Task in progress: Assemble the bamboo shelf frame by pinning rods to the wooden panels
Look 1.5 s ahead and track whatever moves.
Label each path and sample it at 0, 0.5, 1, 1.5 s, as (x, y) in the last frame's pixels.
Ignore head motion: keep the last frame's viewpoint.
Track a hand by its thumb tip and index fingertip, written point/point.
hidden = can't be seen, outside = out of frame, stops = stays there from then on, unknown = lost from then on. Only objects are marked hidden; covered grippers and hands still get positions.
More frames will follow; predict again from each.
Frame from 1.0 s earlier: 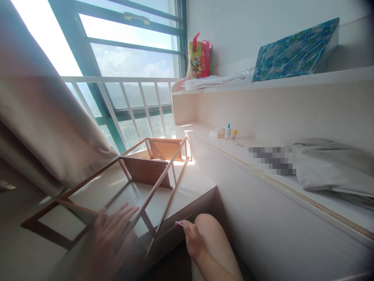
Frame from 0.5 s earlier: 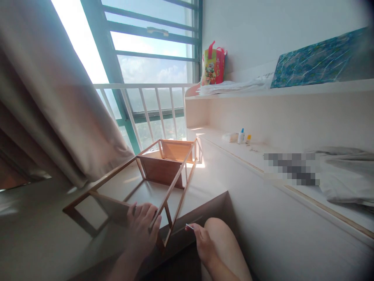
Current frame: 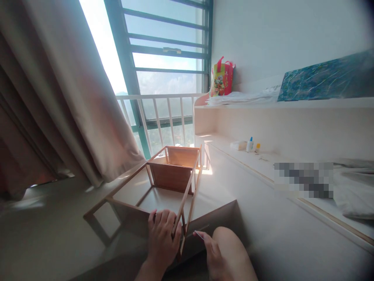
small metal hex key: (199, 234) (193, 235) (189, 226) (190, 226)
left hand: (177, 221)/(178, 222) (182, 229)/(183, 230) (183, 217)/(182, 217) (185, 216)/(182, 216)
right hand: (204, 239)/(198, 235) (200, 236)/(188, 232) (198, 228)/(188, 224) (197, 225)/(189, 220)

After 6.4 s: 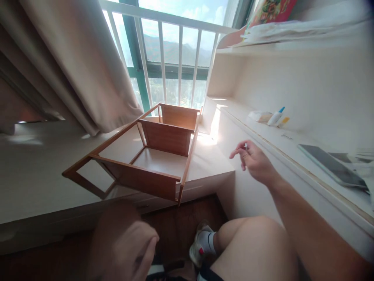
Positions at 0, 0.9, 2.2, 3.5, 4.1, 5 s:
bamboo shelf frame: (155, 150) (164, 147) (170, 145) (176, 145) stops
small metal hex key: (246, 146) hidden (203, 185) (201, 176) (205, 171) (205, 173)
right hand: (238, 148)/(238, 150) (189, 201)/(186, 203) (197, 187)/(196, 186) (194, 184)/(196, 184) (198, 178)/(195, 179) (196, 179)/(196, 180)

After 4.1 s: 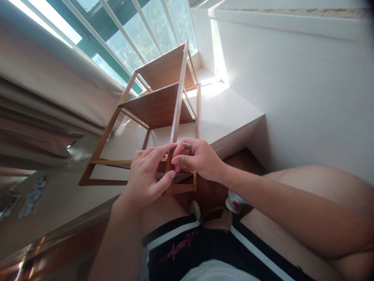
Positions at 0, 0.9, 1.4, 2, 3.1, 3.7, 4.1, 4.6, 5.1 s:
bamboo shelf frame: (151, 120) (148, 122) (139, 125) (137, 129) (138, 127) (136, 128) (135, 128) (131, 129) (128, 133)
small metal hex key: (186, 145) (189, 146) (194, 149) (191, 156) (191, 147) (194, 142) (199, 143) (205, 145) (186, 161)
left hand: (174, 171)/(178, 148) (165, 163)/(172, 149) (166, 162)/(178, 147) (165, 162)/(178, 146) (178, 166)/(181, 144) stops
right hand: (173, 162)/(177, 159) (173, 163)/(181, 159) (176, 161)/(184, 161) (177, 160)/(187, 163) (176, 161)/(183, 156) (190, 144)/(188, 148) (195, 148)/(199, 156) (210, 146)/(197, 145) (194, 163)/(179, 162)

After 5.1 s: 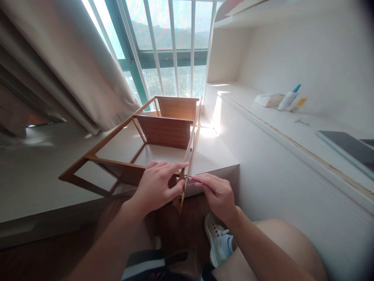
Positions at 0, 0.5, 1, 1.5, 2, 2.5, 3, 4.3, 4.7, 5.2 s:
right hand: (199, 183)/(190, 179) (199, 180)/(192, 177) (199, 178)/(192, 175) (197, 177)/(200, 190) (199, 172)/(203, 192) (201, 173)/(204, 192) (199, 178)/(202, 186) (200, 172)/(205, 193) (199, 175)/(205, 192) (199, 178)/(200, 184)

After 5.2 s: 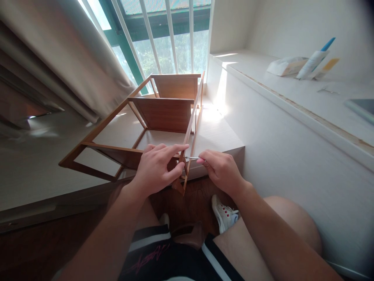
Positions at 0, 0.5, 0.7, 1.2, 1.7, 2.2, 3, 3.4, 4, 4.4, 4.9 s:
right hand: (199, 160)/(201, 167) (198, 154)/(204, 175) (202, 153)/(208, 175) (198, 162)/(208, 172) (199, 160)/(205, 168) (199, 160)/(204, 169) (199, 155)/(204, 174) (199, 152)/(206, 172) (199, 158)/(206, 173) (198, 161)/(202, 168) (199, 157)/(204, 174)

